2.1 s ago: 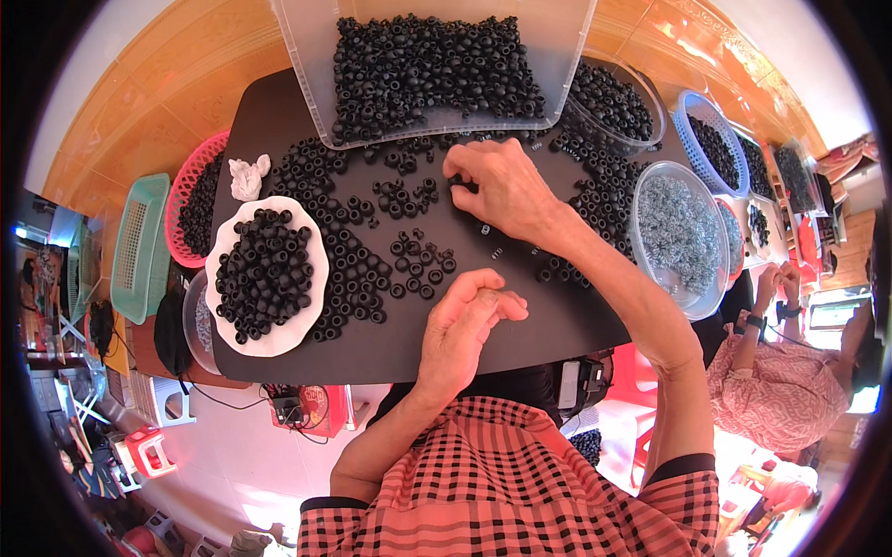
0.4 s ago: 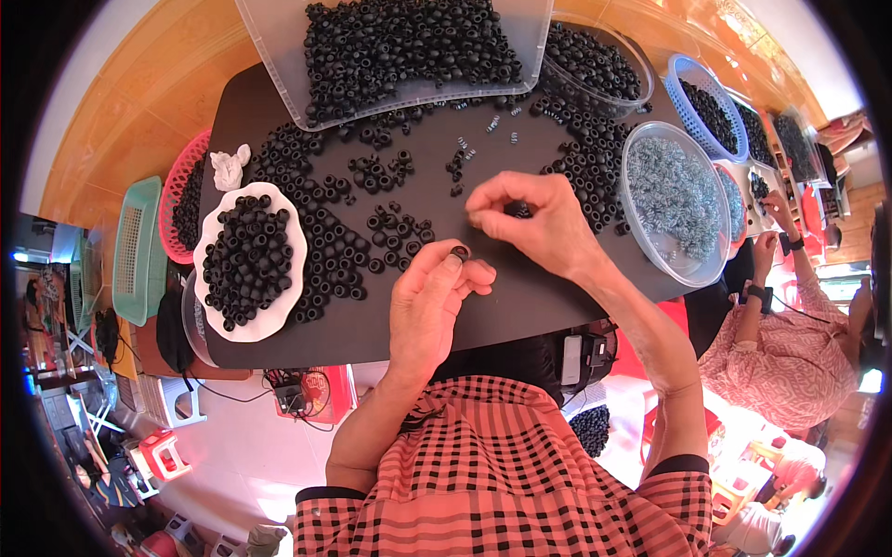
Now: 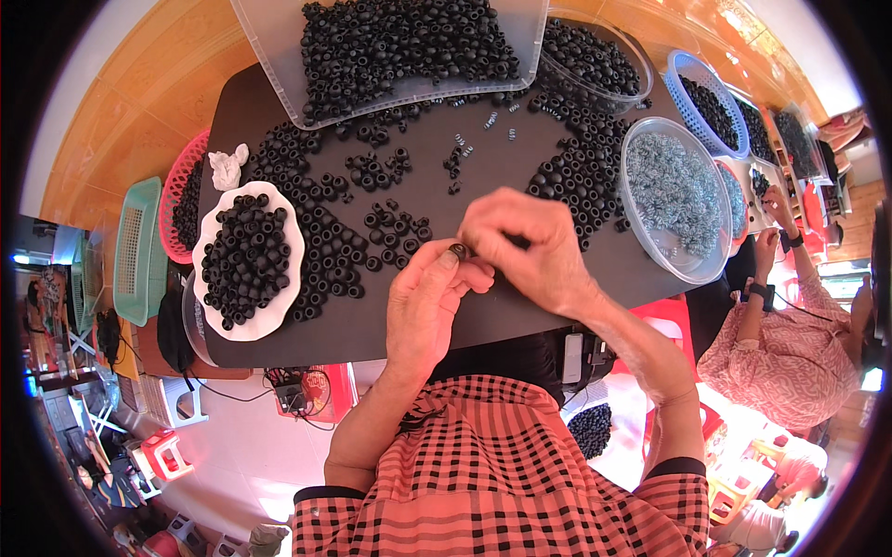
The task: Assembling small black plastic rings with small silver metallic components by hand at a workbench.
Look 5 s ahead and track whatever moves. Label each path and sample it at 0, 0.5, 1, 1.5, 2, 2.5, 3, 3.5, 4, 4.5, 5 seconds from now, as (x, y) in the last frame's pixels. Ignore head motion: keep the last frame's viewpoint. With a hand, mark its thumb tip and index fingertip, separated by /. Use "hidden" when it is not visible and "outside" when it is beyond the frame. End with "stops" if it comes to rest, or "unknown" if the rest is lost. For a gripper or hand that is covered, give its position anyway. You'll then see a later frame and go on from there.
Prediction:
black plastic ring: (457, 251) (457, 250) (458, 252) (463, 255) (465, 259) (466, 251) (475, 254) (473, 253) (473, 254) (472, 265) (471, 265)
small black plastic plunger: hidden (459, 193) (462, 250) (467, 253) (468, 251) (469, 249) (478, 251) (476, 250) (476, 254) hidden hidden
left hand: (441, 254)/(465, 246) (441, 256)/(465, 248) (446, 256)/(472, 247) (449, 257)/(477, 253) (450, 258)/(478, 253) (448, 255)/(472, 238) (460, 255)/(483, 242) (460, 255)/(484, 244) (455, 257)/(480, 243) (457, 263)/(482, 248) (454, 264)/(479, 253)
right hand: (475, 235)/(470, 232) (471, 204)/(463, 193) (476, 249)/(455, 239) (487, 254)/(463, 246) (485, 255)/(456, 243) (476, 267)/(456, 234) (486, 246)/(467, 235) (487, 246)/(474, 236) (484, 267)/(471, 240) (478, 273)/(470, 251) (468, 282)/(466, 242)

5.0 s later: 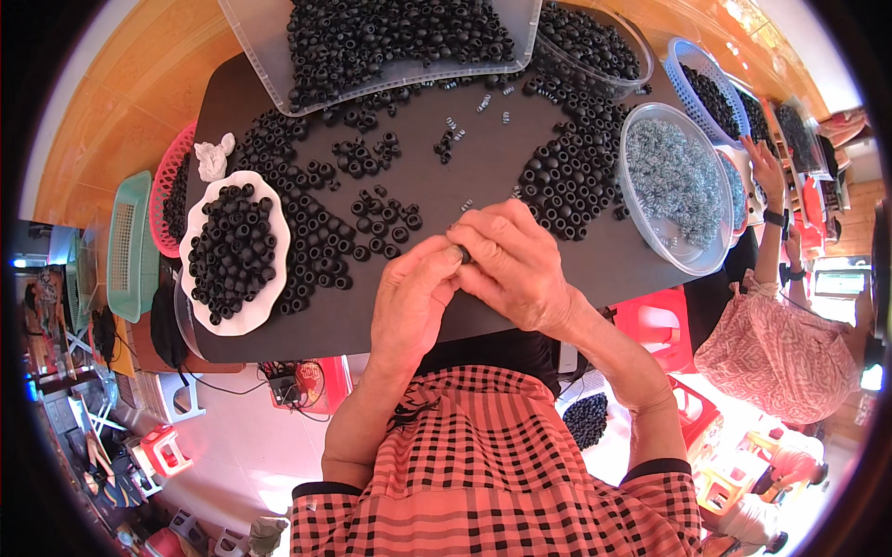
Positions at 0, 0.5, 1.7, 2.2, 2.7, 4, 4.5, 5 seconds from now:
black plastic ring: (461, 253) (602, 22) hidden hidden hidden hidden hidden hidden
black plastic ring: hidden hidden (395, 144) (439, 224) (444, 239) (453, 244) stops
small silver spring: (450, 123) (450, 123) (450, 123) (450, 123) (450, 123) (454, 241) (451, 239) hidden
small black plastic plunger: hidden hidden hidden (469, 145) (469, 145) (469, 145) (462, 143) (453, 235)
left hand: (443, 253)/(470, 241) (431, 244)/(467, 243) (441, 249)/(469, 247) (416, 228)/(446, 210) (437, 246)/(448, 228) stops
right hand: (458, 271)/(456, 230) (594, 30)/(600, 23) (406, 150)/(392, 142) (455, 234)/(448, 218) (475, 134)/(467, 125) (468, 247)/(459, 235) (473, 145)/(462, 136) (464, 232)/(459, 231)

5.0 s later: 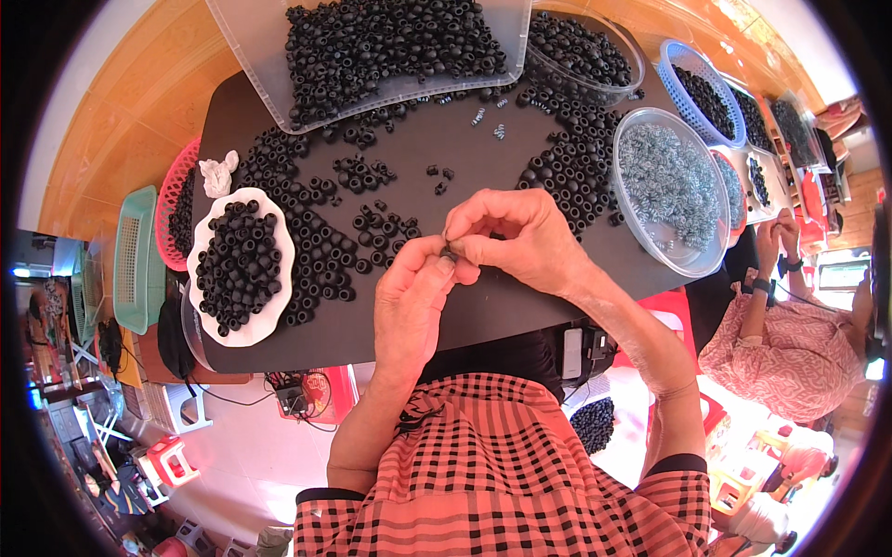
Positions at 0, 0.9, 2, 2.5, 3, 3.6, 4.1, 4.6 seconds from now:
left hand: (439, 261)/(454, 240) (449, 260)/(458, 243) (440, 260)/(462, 244) (433, 256)/(455, 239) (433, 256)/(468, 255) (428, 267)/(463, 256) (457, 273)/(477, 283) (462, 274)/(481, 284)
right hand: (462, 243)/(457, 242) (467, 255)/(453, 242) (458, 271)/(451, 246) (455, 270)/(450, 237) (453, 275)/(456, 240) (452, 284)/(452, 248) (579, 34)/(583, 21) (417, 128)/(415, 120)

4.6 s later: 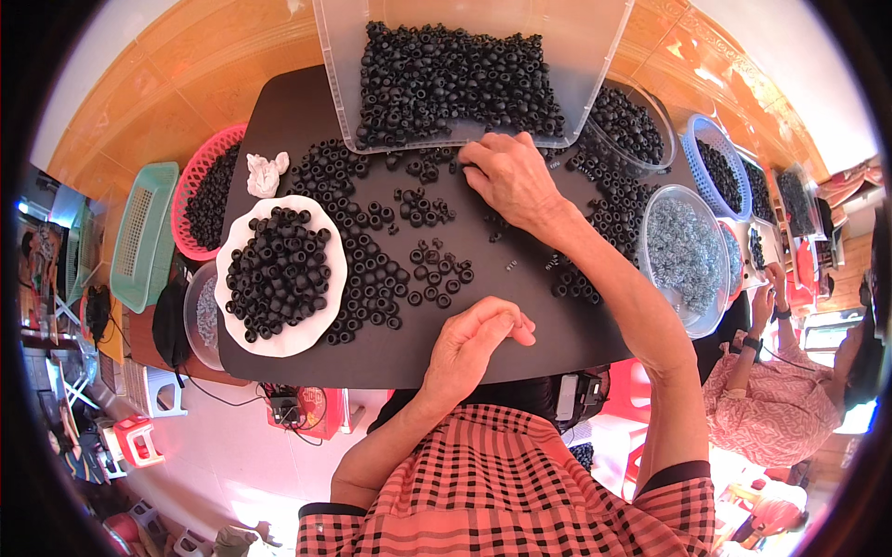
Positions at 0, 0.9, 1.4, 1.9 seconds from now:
black plastic ring: (457, 166) (494, 274) (506, 305) (506, 309)
left hand: (505, 317)/(519, 328) (474, 303)/(480, 279) (495, 317)/(498, 289) (495, 314)/(507, 295)
right hand: (473, 172)/(473, 164) (501, 288)/(503, 265) (508, 320)/(518, 299) (514, 320)/(519, 299)

